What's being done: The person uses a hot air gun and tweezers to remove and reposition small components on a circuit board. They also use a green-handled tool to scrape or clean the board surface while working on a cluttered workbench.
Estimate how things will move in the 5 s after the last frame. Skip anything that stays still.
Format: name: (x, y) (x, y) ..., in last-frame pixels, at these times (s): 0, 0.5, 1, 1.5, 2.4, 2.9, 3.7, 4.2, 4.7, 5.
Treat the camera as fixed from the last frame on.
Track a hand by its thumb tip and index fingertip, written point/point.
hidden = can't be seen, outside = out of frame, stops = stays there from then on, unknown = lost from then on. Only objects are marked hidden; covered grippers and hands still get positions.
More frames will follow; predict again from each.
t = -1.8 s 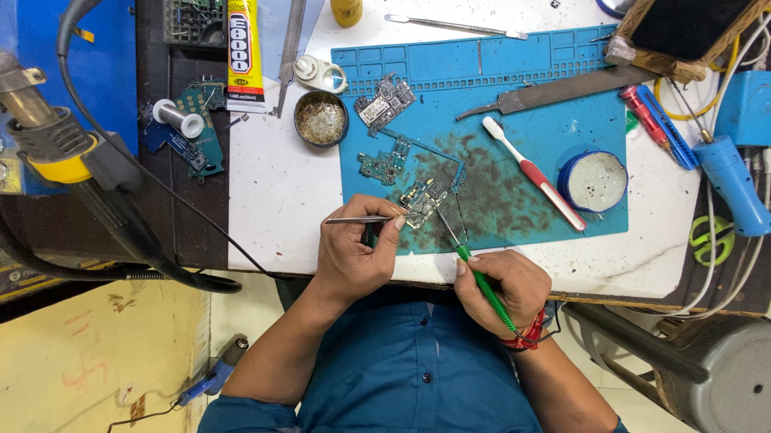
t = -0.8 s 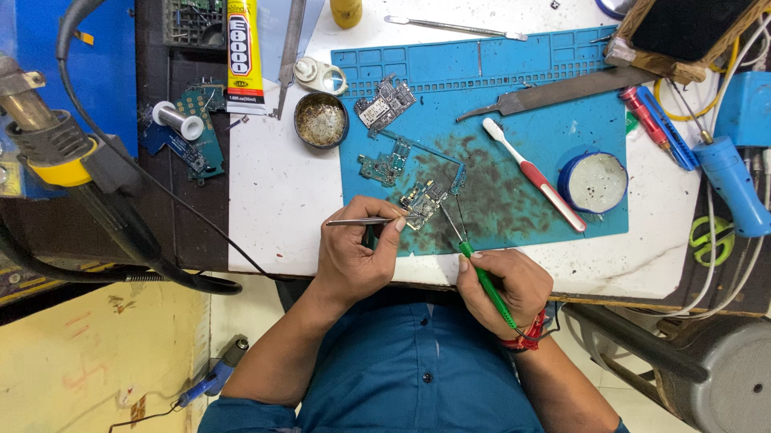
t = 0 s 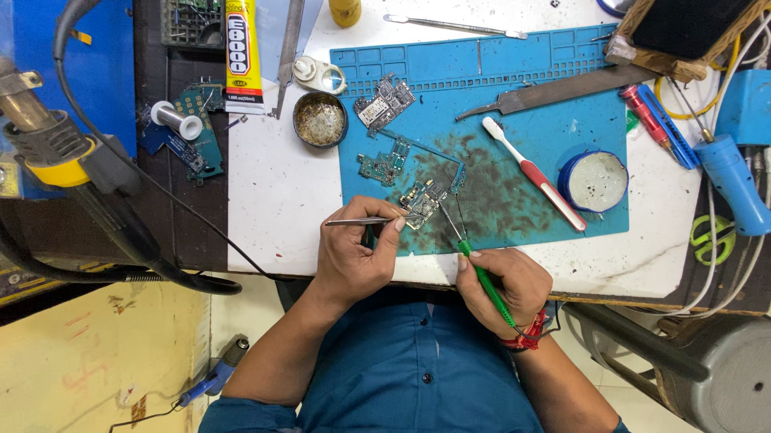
metal tweezers: (367, 221) (368, 221) (367, 220) (366, 220) (341, 255) (343, 251) (377, 229) (377, 228) (375, 230) (379, 235)
green-handled tool: (481, 277) (481, 275) (481, 276) (482, 275) (453, 255) (486, 253) (491, 281) stops
small circuit board with silver shields: (422, 204) (422, 204) (422, 204) (422, 204) (420, 238) (436, 211) (423, 200) stops
left hand: (399, 219)/(391, 217) (399, 218)/(391, 216) (399, 218)/(391, 216) (397, 219)/(390, 216) (370, 245)/(364, 236) (373, 243)/(370, 227) (411, 224)/(409, 218) (411, 223)/(409, 217) (410, 222)/(409, 212) (414, 224)/(417, 211)
right hand: (463, 260)/(475, 256) (462, 258)/(475, 255) (462, 257)/(474, 255) (464, 258)/(477, 254) (440, 260)/(435, 220) (456, 229)/(477, 193) (472, 266)/(485, 262) stops

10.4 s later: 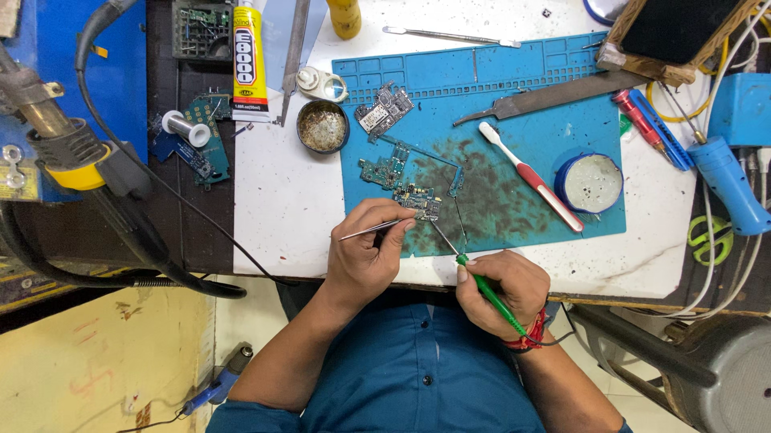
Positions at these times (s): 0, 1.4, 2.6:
metal tweezers: (376, 229) (343, 226) (362, 242)
green-handled tool: (479, 281) (464, 258) (565, 239)
small circuit board with silver shields: (417, 202) (429, 215) (424, 216)
round blue tin with white top: (590, 183) (590, 183) (519, 211)
left hand: (409, 221)/(409, 211) (370, 220)/(368, 210) (398, 233)/(394, 221)
right hand: (463, 269)/(472, 264) (425, 248)/(450, 217) (489, 232)/(568, 200)

